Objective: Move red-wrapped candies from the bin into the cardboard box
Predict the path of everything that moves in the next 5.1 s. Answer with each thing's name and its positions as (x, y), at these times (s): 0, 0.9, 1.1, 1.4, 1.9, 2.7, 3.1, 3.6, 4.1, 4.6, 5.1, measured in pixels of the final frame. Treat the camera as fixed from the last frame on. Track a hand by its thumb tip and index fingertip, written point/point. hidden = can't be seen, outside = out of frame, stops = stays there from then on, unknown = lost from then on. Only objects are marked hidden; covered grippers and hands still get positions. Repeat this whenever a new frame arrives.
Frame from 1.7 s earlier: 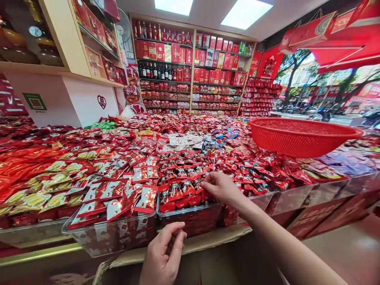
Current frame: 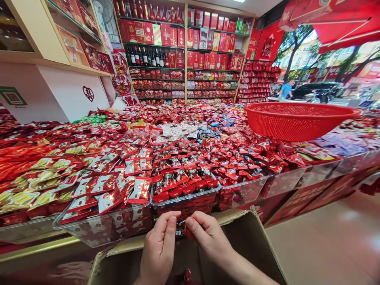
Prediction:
red and black wrapped candy: (181, 230) (187, 222) (188, 225) (208, 172) (207, 173) hidden hidden hidden hidden hidden hidden
red and black wrapped candy: hidden hidden hidden hidden hidden hidden hidden (183, 230) (186, 230) (187, 240) (187, 247)
left hand: (175, 220)/(181, 215) (183, 222)/(179, 208) (182, 222)/(177, 207) (185, 224)/(182, 213) (187, 227)/(187, 219) (188, 228)/(189, 222) (187, 227)/(189, 223) (183, 218)/(183, 232) (180, 215)/(181, 231) (180, 217)/(183, 221) (183, 221)/(188, 224)
right hand: (186, 219)/(192, 236) (195, 221)/(199, 221) (195, 229)/(203, 229) (210, 168)/(216, 173) (206, 171)/(211, 175) unknown

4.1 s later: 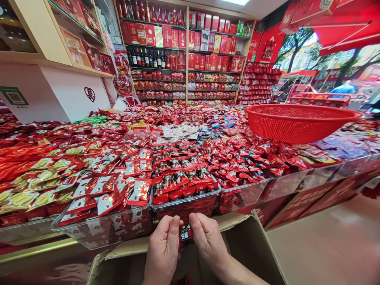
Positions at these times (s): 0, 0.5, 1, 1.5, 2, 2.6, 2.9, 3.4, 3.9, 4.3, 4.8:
red and black wrapped candy: (186, 234) (187, 245) (187, 251) (191, 250) (189, 251) (190, 252) (190, 252) (190, 252) (183, 248) (181, 242) (178, 141)
left hand: (180, 219)/(181, 235) (180, 220)/(183, 225) (183, 224)/(188, 227) (182, 223)/(188, 227) (181, 226)/(190, 230) stops
right hand: (191, 216)/(196, 236) (193, 225)/(203, 242) (194, 248)/(201, 248) (182, 155)/(179, 157) (173, 156)/(170, 154) (185, 150)/(182, 152) (192, 151)/(191, 153) (195, 150)/(188, 149) (182, 237)/(187, 237) (183, 237)/(189, 239) (182, 141)/(183, 146)

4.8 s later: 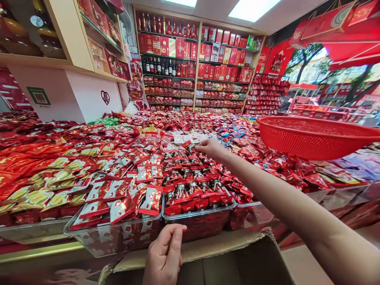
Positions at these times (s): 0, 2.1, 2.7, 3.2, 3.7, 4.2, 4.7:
red and black wrapped candy: hidden hidden (189, 250) (195, 253) (199, 239) (194, 242) (200, 253)
left hand: (180, 230)/(183, 230) (188, 241)/(193, 241) (185, 233)/(187, 228) (186, 233)/(188, 223) (180, 228)/(180, 216) (191, 231)/(188, 228) (192, 236)/(187, 226)

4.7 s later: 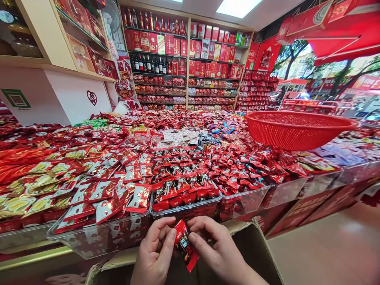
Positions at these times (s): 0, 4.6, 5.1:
left hand: (177, 230)/(174, 221) (178, 244)/(183, 240) (175, 232)/(180, 228)

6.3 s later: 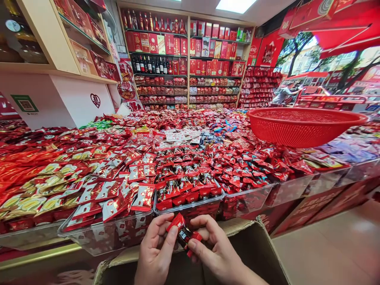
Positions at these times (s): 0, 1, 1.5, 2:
red and black wrapped candy: (184, 236) (185, 154) (178, 153) (172, 151)
left hand: (176, 227)/(173, 217) (179, 233)/(179, 224) unknown
right hand: (191, 241)/(190, 229) (189, 154)/(193, 156) unknown

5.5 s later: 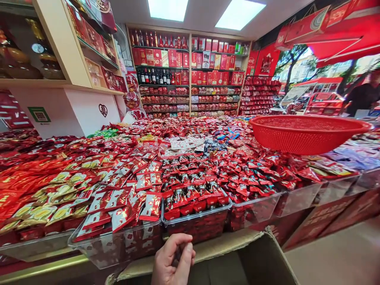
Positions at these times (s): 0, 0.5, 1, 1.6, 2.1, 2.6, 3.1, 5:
red and black wrapped candy: hidden hidden hidden (192, 247) (190, 245) (192, 248) (201, 251) hidden
left hand: (191, 245)/(191, 242) (192, 245)/(192, 242) (176, 236)/(186, 234) (184, 235)/(185, 254) (180, 233)/(185, 245) (185, 232)/(182, 226) (181, 234)/(184, 229) (195, 245)/(195, 243)

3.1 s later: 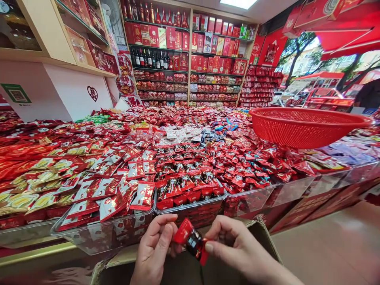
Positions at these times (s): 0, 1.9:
left hand: (173, 225)/(176, 219) (187, 235)/(187, 232)

